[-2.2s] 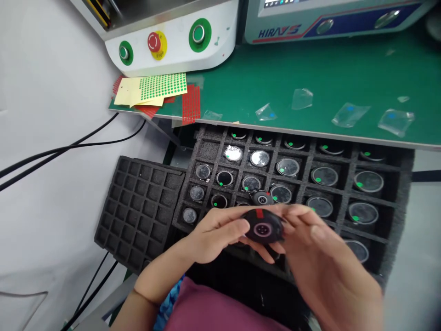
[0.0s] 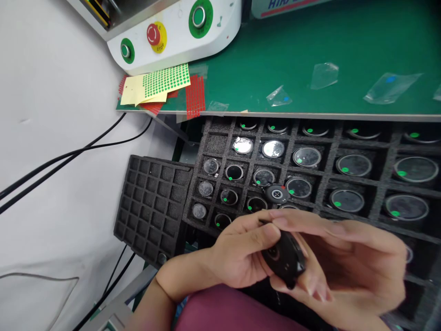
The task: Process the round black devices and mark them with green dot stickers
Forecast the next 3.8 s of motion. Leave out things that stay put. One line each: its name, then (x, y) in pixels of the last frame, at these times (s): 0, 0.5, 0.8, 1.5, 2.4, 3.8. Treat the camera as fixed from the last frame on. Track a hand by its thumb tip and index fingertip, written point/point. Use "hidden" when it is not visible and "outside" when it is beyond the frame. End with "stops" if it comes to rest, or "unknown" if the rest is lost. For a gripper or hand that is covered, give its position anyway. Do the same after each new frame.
round black smartwatch: (283, 253) (286, 256) (299, 260) (342, 191) (357, 192) (357, 192)
round black smartwatch: (277, 194) (277, 194) (277, 194) (289, 197) (339, 254) (293, 231)
left hand: (279, 229)/(293, 262) (269, 230)/(302, 272) (283, 235)/(309, 283) (288, 202)/(286, 194) (346, 280)/(317, 247) (287, 202)/(295, 244)
right hand: (267, 276)/(339, 233) (285, 280)/(331, 256) (294, 283)/(341, 268) (327, 198)/(349, 179) (343, 293)/(396, 222) (268, 250)/(360, 213)

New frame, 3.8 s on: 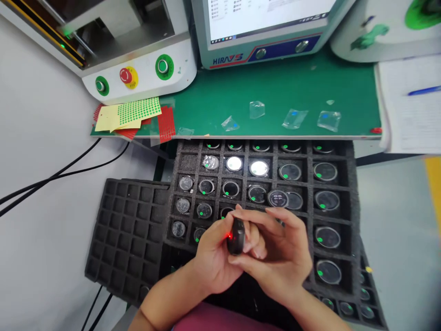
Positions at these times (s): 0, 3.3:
round black smartwatch: (236, 235) (217, 156)
left hand: (234, 212)/(244, 247) (158, 72)/(157, 61)
right hand: (229, 257)/(273, 214) outside

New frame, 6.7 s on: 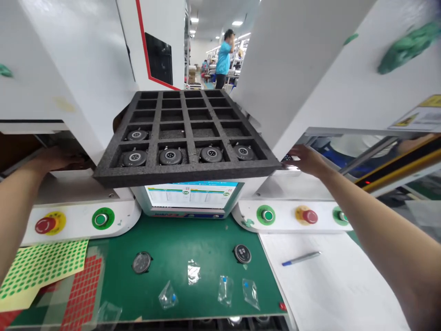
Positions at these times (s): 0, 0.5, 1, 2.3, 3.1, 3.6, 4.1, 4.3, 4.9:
round black smartwatch: (142, 263) (142, 263) (142, 263) outside outside outside outside outside outside

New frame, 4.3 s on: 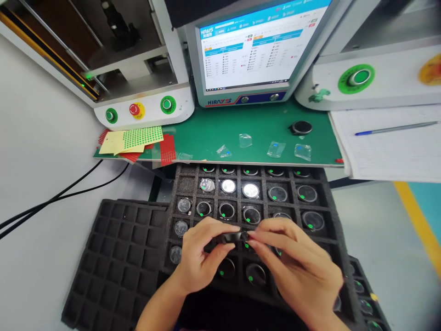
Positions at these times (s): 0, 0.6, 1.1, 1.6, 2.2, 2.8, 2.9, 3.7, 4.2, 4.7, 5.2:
round black smartwatch: (232, 237) (233, 236) (206, 206) (208, 215) (212, 221) (209, 221) (209, 221) (221, 223) (198, 199) (185, 186) (187, 193)
clear film with blue tab: (276, 149) (276, 149) (276, 149) (261, 161) (226, 230) (217, 228) (217, 228) (223, 225) hidden hidden hidden
small red sticker: hidden hidden hidden (281, 137) (248, 216) (237, 216) (238, 216) (231, 196) (266, 209) (270, 211) hidden
left hand: (231, 243)/(238, 232) (228, 238)/(233, 227) (203, 205)/(203, 206) (211, 214)/(211, 214) (196, 227)/(218, 210) (203, 224)/(211, 212) (202, 223)/(211, 211) (209, 219)/(227, 221) (189, 186)/(189, 184) (188, 191)/(191, 188) (179, 175)/(177, 176)
right hand: (250, 237)/(250, 230) (252, 237)/(247, 239) (281, 149)/(291, 132) (268, 161)/(282, 139) (229, 237)/(242, 213) (222, 237)/(237, 218) (221, 236)/(237, 218) (227, 214)/(233, 200) (258, 223)/(266, 211) (260, 225)/(270, 214) (252, 234)/(258, 234)

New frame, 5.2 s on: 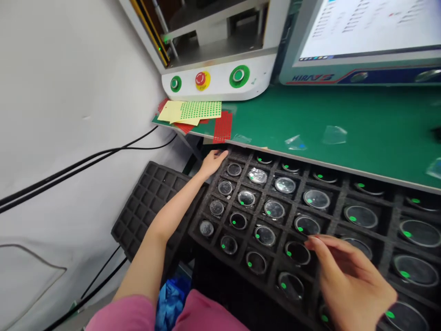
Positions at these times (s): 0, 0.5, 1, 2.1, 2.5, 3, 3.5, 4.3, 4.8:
round black smartwatch: (437, 134) (437, 134) (437, 134) (301, 228) (306, 248) (308, 255) (307, 254) (299, 259) (298, 250)
small red sticker: hidden hidden hidden (410, 207) outside hidden hidden (407, 278) (411, 282)
small red sticker: hidden hidden hidden (349, 237) (376, 264) hidden hidden hidden hidden
left hand: (226, 153)/(221, 154) (211, 170)/(216, 175) (160, 207)/(161, 206) (336, 246)/(312, 230) (328, 266)/(320, 248) (328, 272)/(322, 252) (324, 268)/(322, 250) (323, 268)/(320, 250) (323, 259)/(325, 246)
right hand: (310, 238)/(316, 241) (283, 242)/(282, 242) (337, 228)/(336, 227) (365, 263)/(425, 206) unknown

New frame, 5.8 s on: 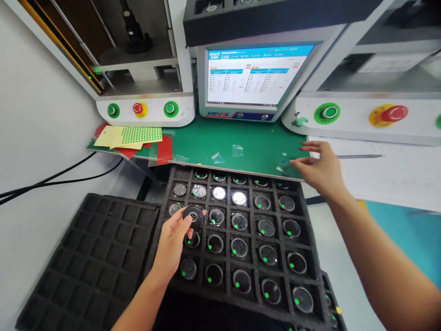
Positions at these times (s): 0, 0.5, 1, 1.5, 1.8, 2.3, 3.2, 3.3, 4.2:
round black smartwatch: (193, 216) (220, 230) (219, 229) (225, 228) (183, 186) (184, 173) stops
clear film with blue tab: (285, 167) (233, 245) (227, 230) (227, 230) hidden hidden hidden hidden hidden
small red sticker: (261, 219) (259, 206) (257, 211) (256, 205) (260, 212) hidden hidden hidden hidden
left hand: (194, 213)/(196, 213) (220, 223)/(229, 232) (227, 229)/(232, 228) (228, 231)/(232, 228) (184, 188)/(181, 188) (183, 176)/(185, 172) (180, 180)/(181, 174) (181, 189)/(181, 183) (211, 214)/(214, 211)
right hand: (289, 160)/(301, 149) (248, 239)/(259, 209) (239, 232)/(255, 213) (238, 220)/(260, 210) (245, 217)/(259, 214) (236, 214)/(243, 211) (236, 215)/(244, 212) (236, 215)/(244, 212) (276, 182)/(292, 179)

